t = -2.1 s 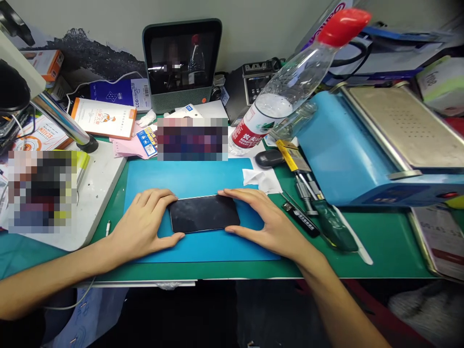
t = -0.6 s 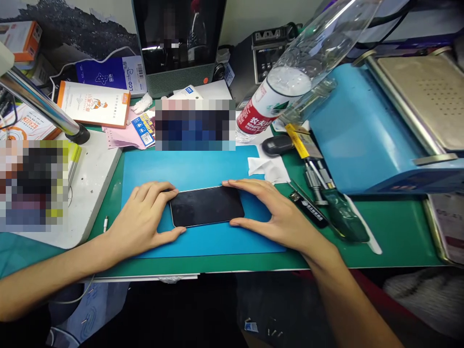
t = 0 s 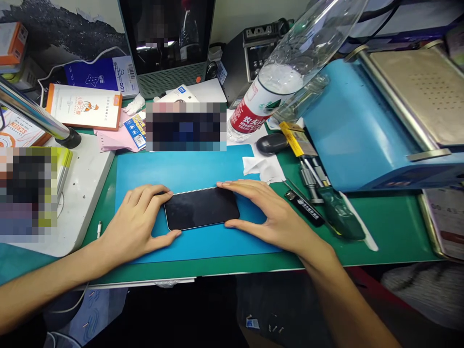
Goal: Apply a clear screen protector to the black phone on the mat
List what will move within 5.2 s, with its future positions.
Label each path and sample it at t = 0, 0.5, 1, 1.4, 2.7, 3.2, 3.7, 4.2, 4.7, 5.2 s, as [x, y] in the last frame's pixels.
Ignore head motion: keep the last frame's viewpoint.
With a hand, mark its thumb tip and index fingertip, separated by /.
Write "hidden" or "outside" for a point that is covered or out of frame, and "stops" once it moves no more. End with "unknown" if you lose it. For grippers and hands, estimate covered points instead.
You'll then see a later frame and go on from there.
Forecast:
thin white cigarette: hidden hidden hidden hidden hidden hidden [444, 254] [245, 158] [216, 162] [253, 165]
left hand: [178, 227]/[174, 196] [177, 227]/[173, 196] [177, 229]/[172, 198] [176, 231]/[171, 198] [175, 231]/[169, 212] [176, 230]/[181, 207] [177, 232]/[172, 207] [169, 224]/[172, 201] stops

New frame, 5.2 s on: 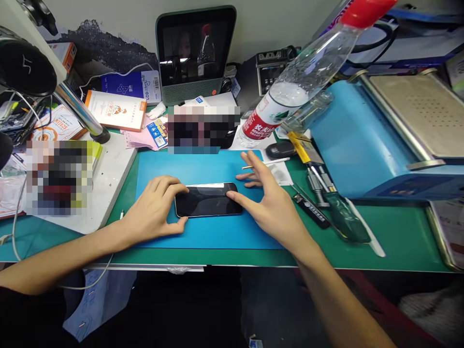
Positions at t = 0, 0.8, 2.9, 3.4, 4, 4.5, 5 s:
left hand: [184, 214]/[187, 192] [186, 211]/[191, 197] [179, 212]/[201, 197] [182, 212]/[199, 197] [177, 210]/[192, 199] [186, 216]/[191, 185] [190, 217]/[191, 192]
right hand: [230, 190]/[246, 150] [240, 190]/[251, 154] unknown

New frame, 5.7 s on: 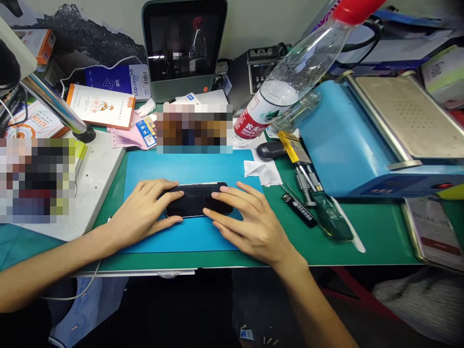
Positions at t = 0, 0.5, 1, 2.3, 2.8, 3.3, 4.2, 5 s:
white wiping cloth: [262, 172] [262, 172] [262, 172] [262, 172] [262, 172] [262, 172] [251, 171] [218, 188]
left hand: [181, 218]/[181, 195] [180, 217]/[182, 194] [178, 219]/[184, 197] [166, 215]/[182, 205] [166, 217]/[180, 206] [167, 216]/[179, 206] [168, 215]/[182, 204] [176, 220]/[177, 198]
right hand: [219, 219]/[206, 211] [221, 221]/[205, 210] [220, 214]/[210, 198] [217, 212]/[218, 186] [218, 212]/[216, 186] [217, 211]/[216, 187] [256, 181]/[250, 179] [210, 228]/[216, 191]

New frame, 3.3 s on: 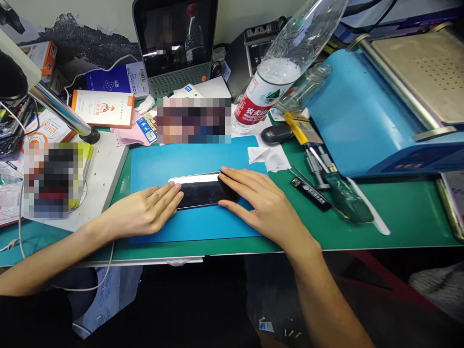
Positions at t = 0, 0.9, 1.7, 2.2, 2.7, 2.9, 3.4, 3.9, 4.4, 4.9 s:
white wiping cloth: [269, 158] [254, 158] [220, 177] [218, 189] [203, 200] [188, 178] [166, 180] [167, 185] [188, 195] [209, 196]
left hand: [172, 208]/[183, 197] [173, 207]/[185, 195] [181, 211]/[181, 190] [181, 212]/[170, 174] [183, 216]/[173, 181] [182, 213]/[172, 181] [158, 192]/[160, 162] [162, 196]/[166, 165] [181, 211]/[185, 181] [182, 212]/[185, 184]
right hand: [221, 200]/[218, 176] [260, 167]/[254, 166] [215, 217]/[218, 179] [211, 226]/[215, 188] [197, 236]/[201, 198] [184, 218]/[188, 180] [164, 220]/[164, 186] [165, 222]/[166, 190] [185, 229]/[187, 194] [210, 221]/[207, 192]

